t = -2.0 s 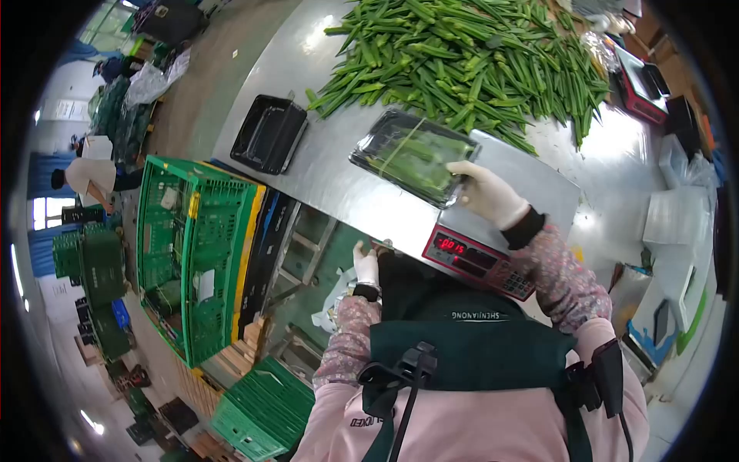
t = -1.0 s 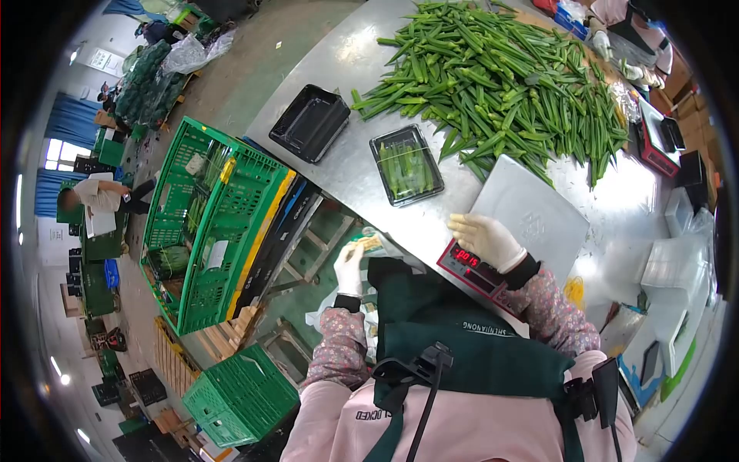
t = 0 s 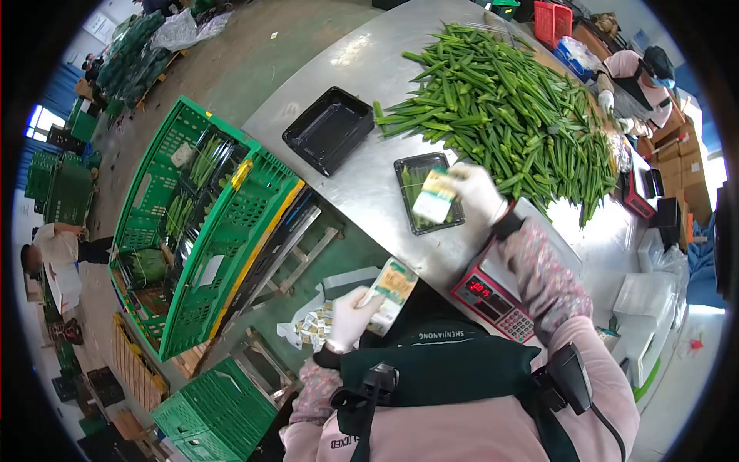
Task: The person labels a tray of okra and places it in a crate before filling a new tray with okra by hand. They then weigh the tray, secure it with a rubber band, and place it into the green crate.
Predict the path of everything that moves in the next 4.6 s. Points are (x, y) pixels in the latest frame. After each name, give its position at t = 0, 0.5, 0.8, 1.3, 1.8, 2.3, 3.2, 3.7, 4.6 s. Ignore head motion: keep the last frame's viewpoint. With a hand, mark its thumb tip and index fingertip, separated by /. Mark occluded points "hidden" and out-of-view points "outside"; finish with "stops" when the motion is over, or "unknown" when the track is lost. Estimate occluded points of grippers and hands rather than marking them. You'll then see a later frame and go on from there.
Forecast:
strip of label backing paper: (390, 295) (320, 310) (306, 305) (224, 323) (188, 347) (194, 362) (175, 349) (183, 367) (178, 353)
product label sticker: (394, 284) (318, 305) (307, 302) (208, 306) (137, 240) (145, 258) stops
product label sticker: hidden hidden hidden hidden (205, 334) (216, 358) (161, 300) (178, 306) (176, 303)
product label sticker: hidden hidden hidden hidden hidden hidden (170, 343) (182, 366) (186, 274)
left hand: (381, 299)/(379, 298) (317, 307)/(299, 286) (298, 310)/(290, 301) (210, 316)/(218, 312) (189, 359)/(193, 357) (195, 369)/(182, 361) (178, 358)/(181, 358) (181, 368)/(174, 363) (176, 354)/(165, 349)
right hand: (441, 178)/(440, 180) (429, 190)/(427, 161) (383, 193)/(381, 170) (206, 322)/(198, 304) (135, 231)/(139, 233) (142, 262)/(149, 260) (141, 307)/(145, 297) (160, 308)/(139, 298) (190, 272)/(177, 256)

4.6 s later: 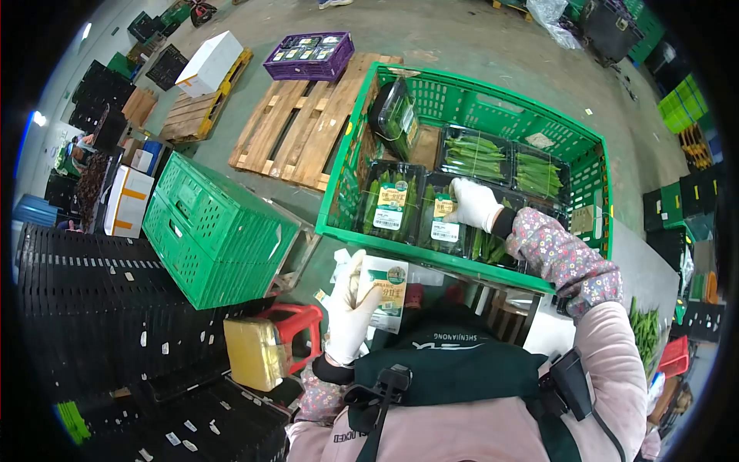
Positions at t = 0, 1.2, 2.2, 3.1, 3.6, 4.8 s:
strip of label backing paper: (383, 293) (403, 277) (448, 276) (440, 287) (417, 278) (390, 282)
product label sticker: (387, 291) (501, 231) stops
product label sticker: hidden (415, 273) (534, 172) (550, 241) stops
product label sticker: hidden hidden (470, 262) (465, 280) (544, 169) (547, 175)
product label sticker: hidden hidden hidden hidden (435, 272) (481, 139)
left hand: (379, 290)/(365, 258) (411, 276)/(410, 249) (458, 281)/(453, 271) (454, 262)/(454, 263) (428, 279)/(422, 235) (391, 296)/(392, 276)
right hand: (447, 220)/(454, 189) (501, 233)/(509, 209) (539, 167)/(545, 163) (477, 267)/(473, 258) (544, 172)/(560, 180) (486, 139)/(491, 147)

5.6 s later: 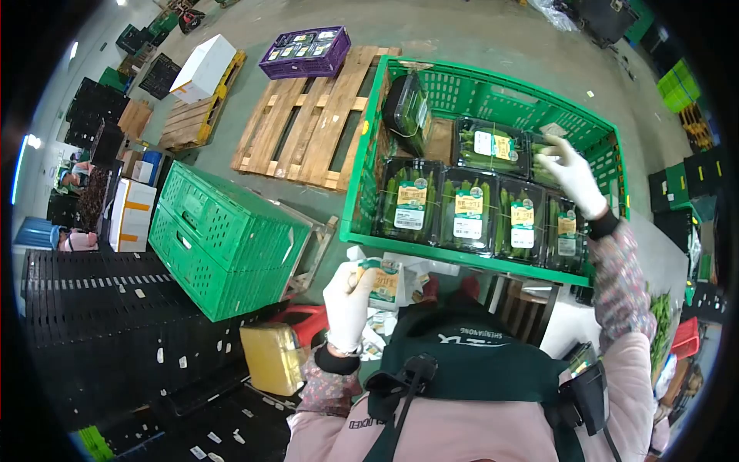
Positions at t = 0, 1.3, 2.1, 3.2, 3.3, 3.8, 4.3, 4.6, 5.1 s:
lidded tray of okra with rubber band: (580, 358) (567, 368) (573, 386) (444, 118) (445, 124) (497, 166) stops
strip of label backing paper: (382, 283) (318, 197) stops
product label sticker: hidden (580, 376) (589, 420) hidden hidden hidden hidden hidden hidden
red digital scale with steel pan: hidden (550, 453) (550, 453) (550, 453) (550, 453) (550, 453) (550, 453) (540, 457) (531, 446)
left hand: (371, 273)/(370, 272) (513, 283)/(514, 260) (589, 403)/(607, 370) (451, 118)/(442, 85) (453, 119)/(443, 90) (598, 180)/(614, 156) (560, 375)/(569, 370) (556, 412)/(558, 407) (550, 422)/(543, 416)
right hand: (540, 159)/(546, 139) (574, 393)/(575, 397) (576, 427)/(589, 404) (589, 368)/(587, 360) (587, 369)/(585, 362) (567, 377)/(569, 373) (552, 427)/(555, 423) outside outside

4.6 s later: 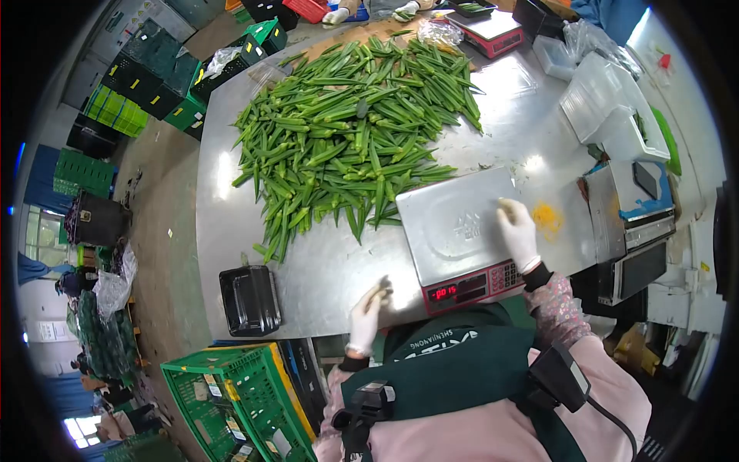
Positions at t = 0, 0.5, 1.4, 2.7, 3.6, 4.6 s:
red digital scale with steel pan: (464, 239) (464, 237) (415, 274) (333, 288) stops
open black plastic tray: (249, 300) (249, 300) (249, 300) (249, 299) (235, 297) (323, 286)
left hand: (378, 297)/(377, 286) (410, 260)/(413, 259) (369, 316)/(362, 301) (256, 304)/(255, 305) (240, 310)/(237, 312) (425, 279)/(425, 264)
right hand: (499, 213)/(501, 202) (507, 197)/(505, 197) (470, 232)/(457, 237) (379, 250)/(375, 252) (443, 285)/(440, 284) (478, 179)/(485, 155)

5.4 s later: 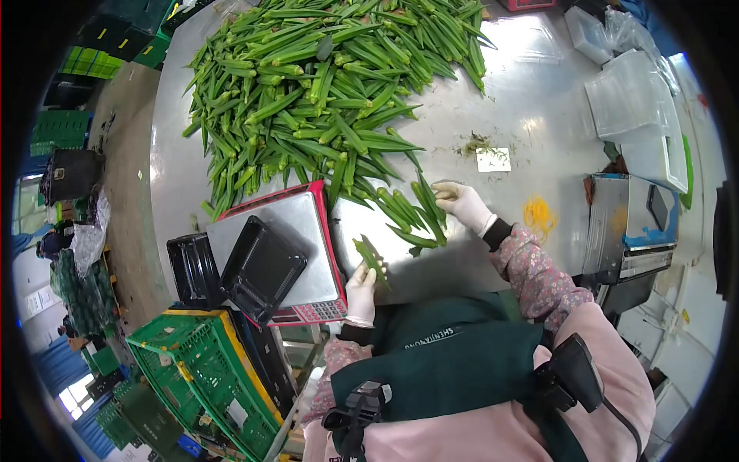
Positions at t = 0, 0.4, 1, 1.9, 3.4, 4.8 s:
small handful of okra pods: (371, 256) (386, 251) (380, 255) (362, 280) (274, 278) (274, 278)
left hand: (372, 269)/(375, 258) (385, 259)/(389, 242) (383, 264)/(376, 255) (364, 284)/(367, 274) (256, 316)/(226, 302) (362, 238)/(375, 226)
right hand: (436, 202)/(432, 190) (437, 211)/(428, 205) (436, 230)/(440, 216) (406, 220)/(403, 180) (366, 199)/(371, 192) (405, 211)/(407, 190)

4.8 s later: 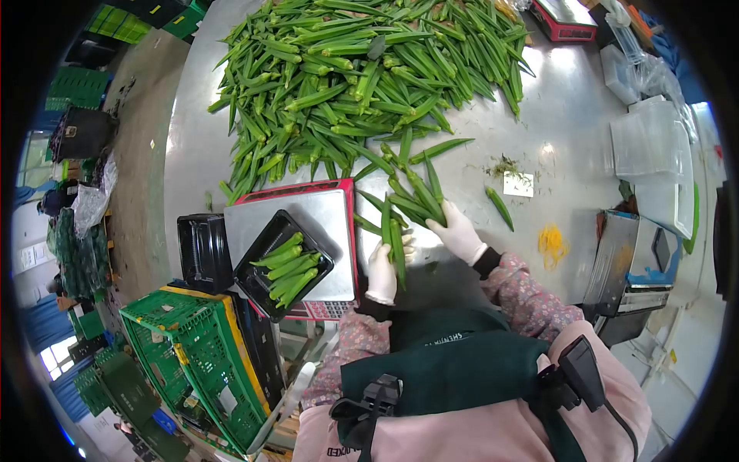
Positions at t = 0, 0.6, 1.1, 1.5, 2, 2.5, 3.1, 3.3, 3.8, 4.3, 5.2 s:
bunch of okra pods: (418, 196) (437, 206) (424, 206) (429, 222) (384, 215) (264, 258) (271, 238) (263, 266) (282, 263) stops
okra pod: (397, 251) (390, 267) (380, 269) (373, 274) hidden hidden hidden hidden hidden hidden hidden
okra pod: hidden hidden hidden hidden hidden hidden (241, 268) (210, 288) (331, 326) (374, 236) (499, 209)
left hand: (385, 243)/(398, 233) (379, 272)/(395, 262) (381, 282)/(395, 269) (373, 303)/(380, 283) (260, 302)/(238, 281) (248, 310)/(228, 294) (231, 286)/(227, 284) (218, 315)/(211, 310) (332, 339)/(322, 334) (367, 321)/(360, 308) (388, 319)/(389, 306)
right hand: (431, 222)/(435, 202) (441, 226)/(454, 203) (430, 224)/(436, 189) (451, 242)/(425, 230) (394, 254)/(381, 213) (281, 280)/(248, 249) (285, 268)/(259, 232) (287, 278)/(253, 257) (326, 324)/(317, 310) (367, 250)/(368, 245) (497, 223)/(505, 212)

